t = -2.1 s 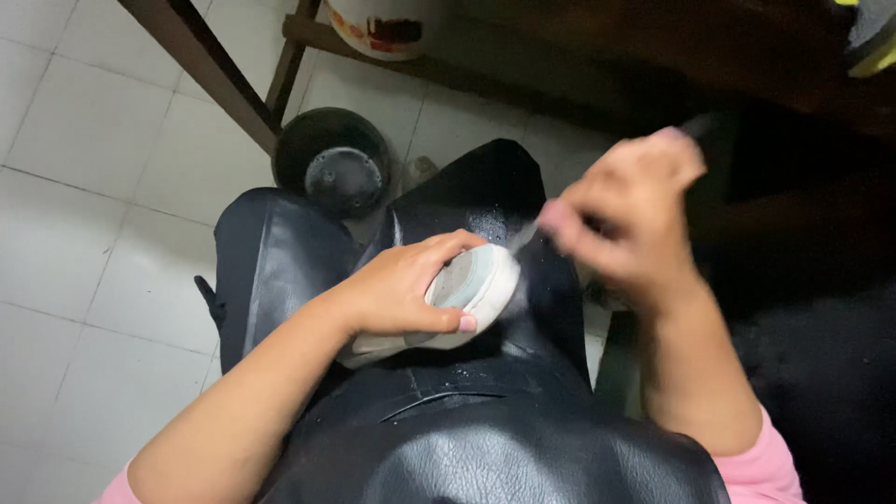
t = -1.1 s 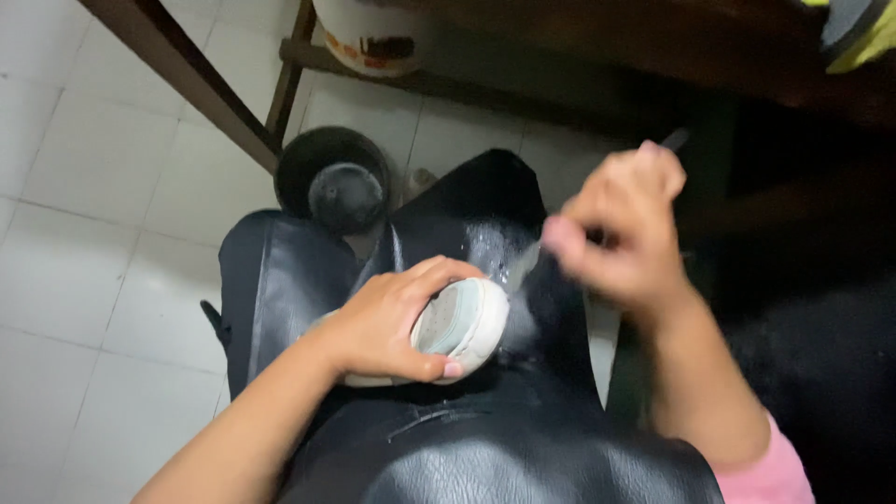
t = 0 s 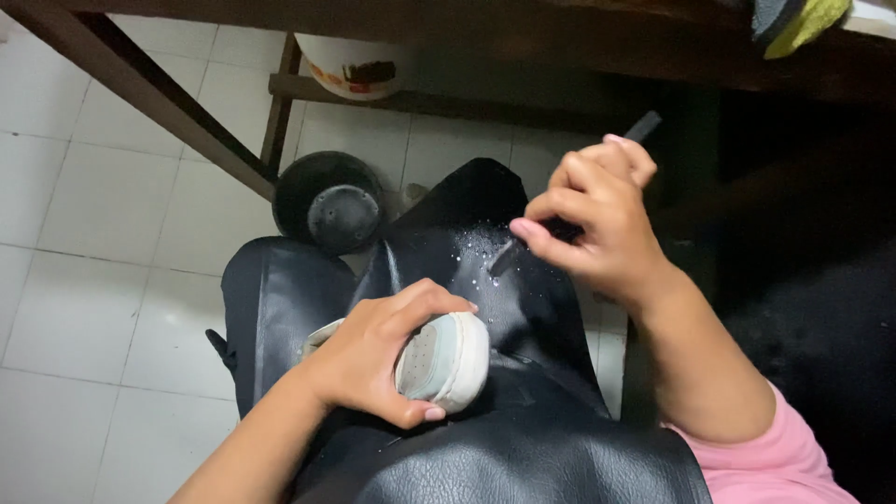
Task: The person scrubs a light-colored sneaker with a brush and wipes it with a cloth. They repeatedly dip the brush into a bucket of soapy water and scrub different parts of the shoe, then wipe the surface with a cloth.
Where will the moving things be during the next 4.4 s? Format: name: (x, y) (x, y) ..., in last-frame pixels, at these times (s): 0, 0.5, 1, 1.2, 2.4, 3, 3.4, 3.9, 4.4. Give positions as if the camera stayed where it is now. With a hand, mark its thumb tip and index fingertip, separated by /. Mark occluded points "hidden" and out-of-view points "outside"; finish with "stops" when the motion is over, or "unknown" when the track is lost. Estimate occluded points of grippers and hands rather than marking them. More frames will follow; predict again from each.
white, gray and light blue sneaker: (431, 360) (466, 337) (480, 350) (474, 350) (477, 354) (468, 347) (466, 353) (470, 347) (500, 310)
slim black scrub brush: (563, 207) (587, 260) (562, 290) (554, 296) (554, 263) (546, 313) (537, 319) (562, 250) (562, 263)
left hand: (442, 413)/(468, 313) (460, 389)/(504, 280) (472, 413)/(514, 303) (470, 408)/(504, 293) (474, 412)/(498, 285) (474, 404)/(493, 276) (473, 416)/(489, 273) (478, 406)/(480, 259) (473, 386)/(499, 249)
right hand: (514, 226)/(529, 225) (536, 311)/(550, 303) (528, 299)/(545, 302) (521, 303)/(535, 305) (521, 278)/(535, 277) (512, 330)/(528, 329) (500, 355)/(526, 348) (534, 261)/(537, 256) (534, 297)/(506, 260)

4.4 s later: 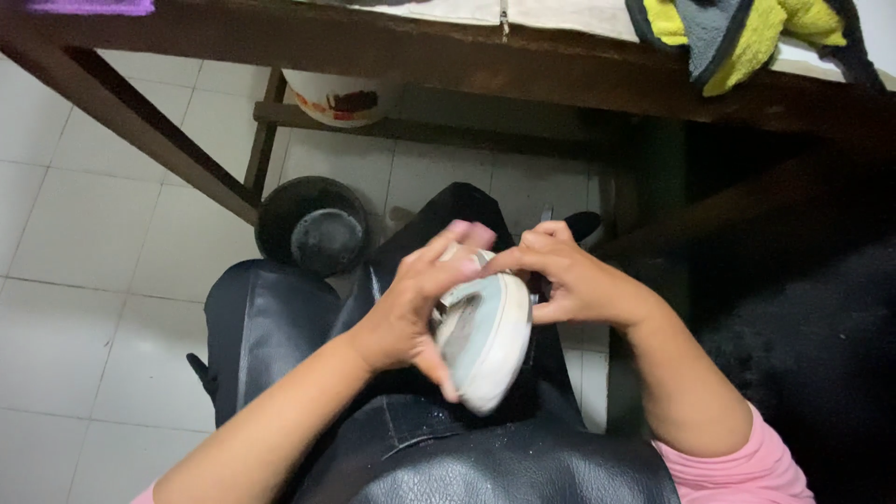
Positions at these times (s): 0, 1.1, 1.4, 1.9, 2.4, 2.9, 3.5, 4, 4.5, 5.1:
white, gray and light blue sneaker: (479, 326) (447, 293) stops
slim black scrub brush: (539, 280) (491, 309) (490, 308) (505, 295) (526, 258) (515, 280) (513, 275) (487, 318) (507, 295) (506, 295)
left hand: (453, 400)/(476, 267) (450, 268)/(463, 292) (450, 267)/(461, 291) (446, 270)/(463, 296) (444, 267)/(464, 297) (446, 268)/(465, 299) (451, 268)/(466, 297) (444, 269)/(462, 298) stops
right hand: (513, 313)/(485, 278) (449, 336)/(470, 333) (449, 331)/(473, 333) (459, 309)/(481, 317) (497, 256)/(514, 263) (481, 284)/(495, 292) (486, 271)/(499, 283) (446, 345)/(465, 344) (473, 305)/(490, 309) (472, 305)/(492, 312)

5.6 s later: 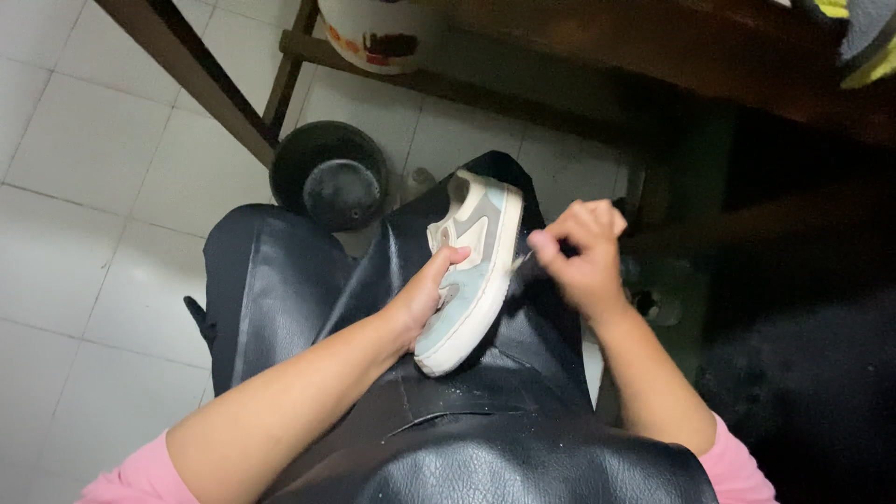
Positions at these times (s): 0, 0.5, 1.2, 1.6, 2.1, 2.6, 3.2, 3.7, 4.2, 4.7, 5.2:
white, gray and light blue sneaker: (470, 272) (470, 268) (470, 267) (468, 266) (472, 269) (488, 241) (606, 95) (577, 98) (495, 212) (458, 294) (460, 293)
slim black scrub brush: (567, 246) (540, 277) (568, 223) (540, 253) (558, 228) (600, 218) outside outside outside (526, 295) (572, 233)
left hand: (474, 246)/(483, 280) (475, 243)/(487, 277) (472, 244)/(477, 278) (471, 247)/(478, 278) (474, 241)/(478, 266) (493, 216)/(500, 248) (615, 25)/(674, 117) (577, 29)/(639, 110) (487, 194)/(530, 224) (469, 269)/(471, 295) (466, 272)/(468, 298)
right hand: (533, 234)/(545, 247) (494, 277)/(514, 288) (533, 216)/(547, 229) (498, 251)/(520, 268) (520, 224)/(538, 238) (574, 212)/(594, 206) outside outside outside (477, 302)/(509, 300) (534, 223)/(556, 240)

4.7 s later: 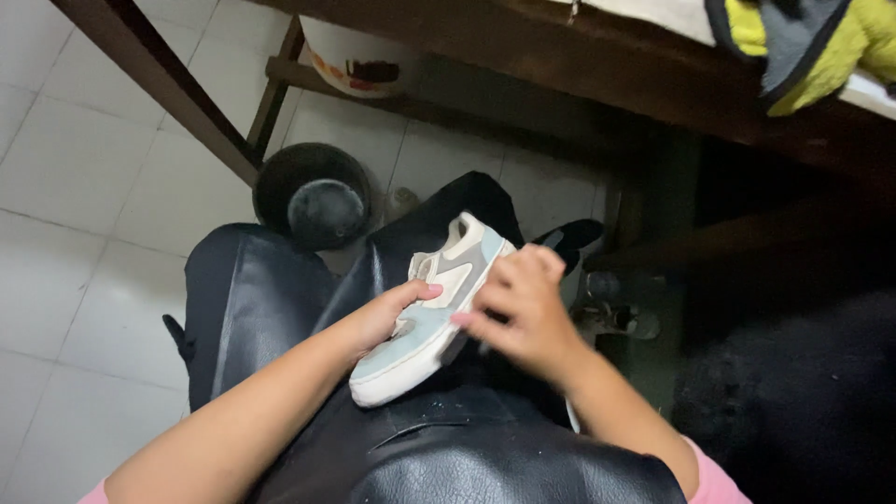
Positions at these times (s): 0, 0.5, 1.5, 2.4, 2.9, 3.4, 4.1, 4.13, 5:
slim black scrub brush: (500, 311) (544, 251) (500, 286) (536, 243) (547, 235) (508, 295) (541, 258) (555, 240) (517, 284)
right hand: (453, 318)/(484, 316) (507, 242)/(530, 258) (460, 283)/(490, 292) (506, 235)/(524, 253) (514, 232)/(534, 249) (466, 291)/(495, 304) (512, 246)/(534, 266) (521, 239)/(539, 258) (472, 279)/(504, 300)

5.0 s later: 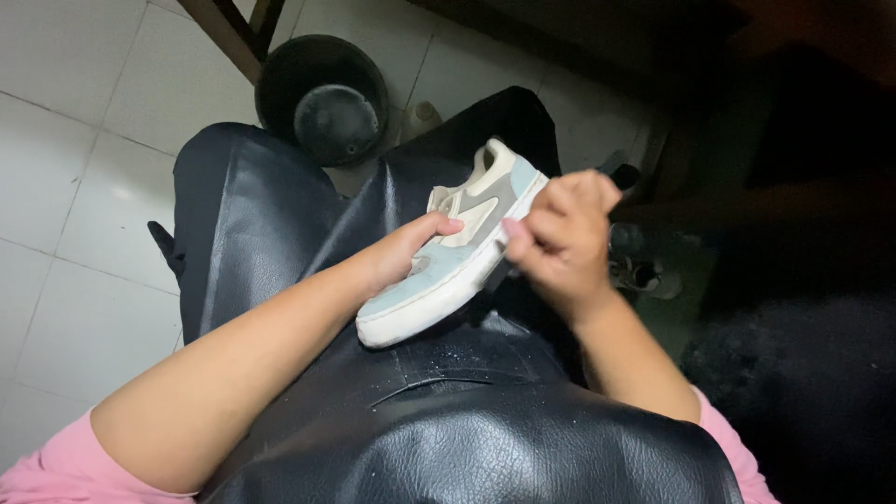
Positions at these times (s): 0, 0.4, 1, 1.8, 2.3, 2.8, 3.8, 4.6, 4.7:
slim black scrub brush: (553, 231) (574, 210) (537, 247) (582, 195) (565, 209) (601, 170) (582, 159) (580, 178) (563, 198)
left hand: (469, 226)/(472, 254) (462, 223)/(464, 247) (462, 221)/(467, 245) (461, 220)/(463, 249) (463, 227)/(467, 253) (465, 229)/(462, 217) (460, 234)/(465, 228) (466, 225)/(471, 251) (467, 224)/(471, 251)
right hand: (502, 220)/(534, 248) (541, 191)/(562, 219) (477, 237)/(515, 267) (544, 175)/(567, 209) (536, 190)/(558, 221) (572, 155)/(589, 183) (541, 151)/(554, 174) (547, 161)/(567, 189) (520, 185)/(547, 213)

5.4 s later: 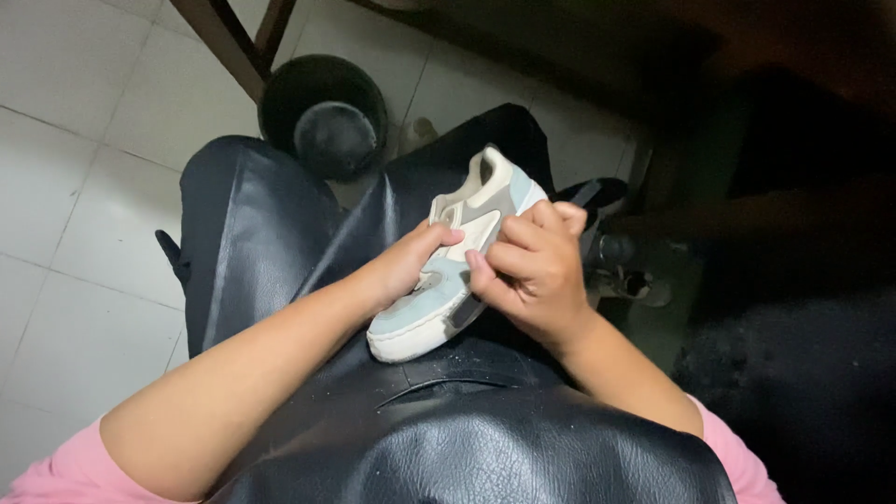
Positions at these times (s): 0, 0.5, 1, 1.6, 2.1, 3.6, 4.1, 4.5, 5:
slim black scrub brush: (524, 256) (584, 199) (550, 256) (579, 223) (580, 214) (539, 258) (582, 208) (557, 225) (561, 220)
left hand: (461, 232)/(456, 220) (458, 236)/(464, 243) (463, 230)/(463, 231) (463, 224)/(469, 246) (468, 224)/(469, 254) (471, 223)/(472, 250) (464, 227)/(460, 235) (463, 234)/(464, 240) (466, 228)/(467, 241)
right hand: (468, 252)/(507, 281) (561, 173)/(577, 205) (500, 246)/(523, 276) (566, 196)/(575, 230) (567, 183)/(576, 218) (485, 239)/(511, 270) (556, 177)/(574, 215) (532, 195)/(549, 229) (535, 192)/(557, 228)

